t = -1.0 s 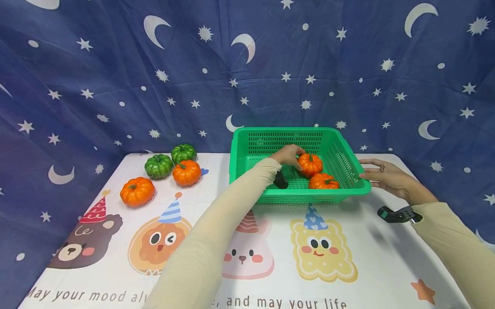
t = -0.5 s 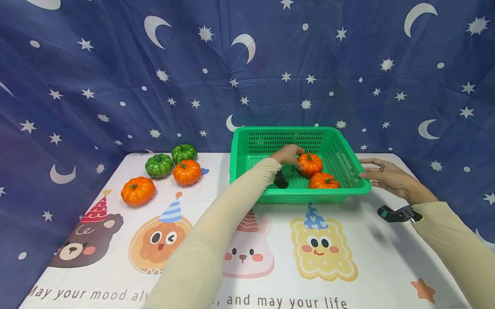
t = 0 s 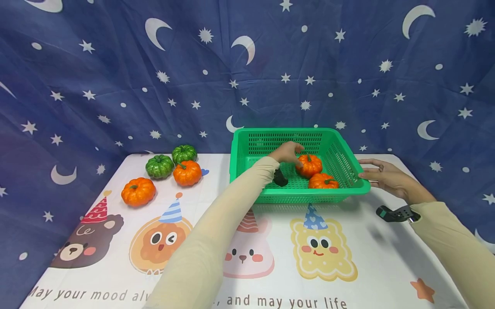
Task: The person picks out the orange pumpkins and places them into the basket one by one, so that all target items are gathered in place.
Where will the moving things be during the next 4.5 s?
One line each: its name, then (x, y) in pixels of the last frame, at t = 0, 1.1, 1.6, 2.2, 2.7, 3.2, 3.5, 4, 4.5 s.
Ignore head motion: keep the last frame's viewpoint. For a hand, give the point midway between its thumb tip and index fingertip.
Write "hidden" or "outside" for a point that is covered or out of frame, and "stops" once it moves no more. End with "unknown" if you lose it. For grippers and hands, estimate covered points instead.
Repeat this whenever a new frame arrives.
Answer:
left hand: (303, 157) (302, 147) (295, 140) (285, 136) (272, 131) (258, 127) (248, 125) (229, 126) (209, 130)

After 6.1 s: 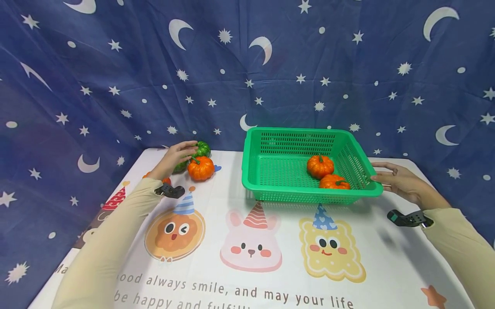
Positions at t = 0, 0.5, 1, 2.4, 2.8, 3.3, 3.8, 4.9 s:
left hand: (195, 146) (193, 149) (195, 154) (196, 163) (196, 166) stops

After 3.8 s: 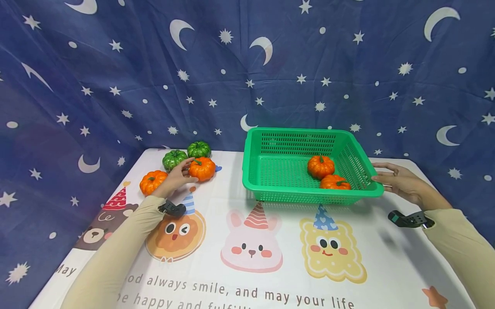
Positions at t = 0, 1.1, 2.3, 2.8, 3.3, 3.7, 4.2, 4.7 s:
small orange pumpkin: (202, 169) (203, 170) (204, 170) (204, 169) (204, 166) (203, 163) (202, 157) (203, 151)
left hand: (196, 168) (196, 168) (199, 169) (199, 168) (199, 166) (198, 162) (197, 157) (199, 151)

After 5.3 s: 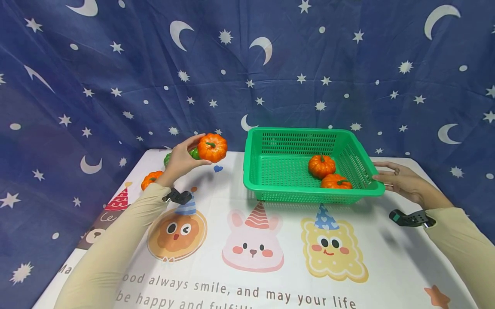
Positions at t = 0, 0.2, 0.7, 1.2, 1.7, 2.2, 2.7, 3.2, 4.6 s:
small orange pumpkin: (212, 148) (215, 148) (222, 144) (232, 142) (246, 141) (261, 139) (274, 136) (286, 137) (297, 144)
left hand: (208, 149) (211, 149) (218, 144) (229, 142) (242, 140) (257, 137) (271, 134) (282, 135) (295, 141)

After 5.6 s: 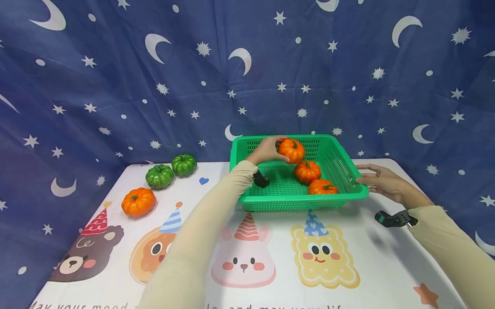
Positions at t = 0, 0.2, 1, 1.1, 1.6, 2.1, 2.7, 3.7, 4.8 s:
small orange pumpkin: (291, 151) (293, 153) (289, 157) (289, 157) (286, 159) (284, 161) (286, 162) (287, 164) (289, 166)
left hand: (288, 149) (290, 150) (287, 153) (287, 154) (284, 155) (282, 158) (284, 159) (283, 160) (283, 163)

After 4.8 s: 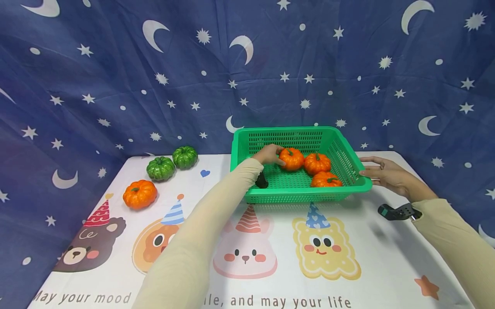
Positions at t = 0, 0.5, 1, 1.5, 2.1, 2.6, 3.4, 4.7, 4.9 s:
left hand: (285, 156) (286, 152) (285, 150) (283, 143) (275, 137) (264, 134) (248, 133) (205, 137) (197, 139)

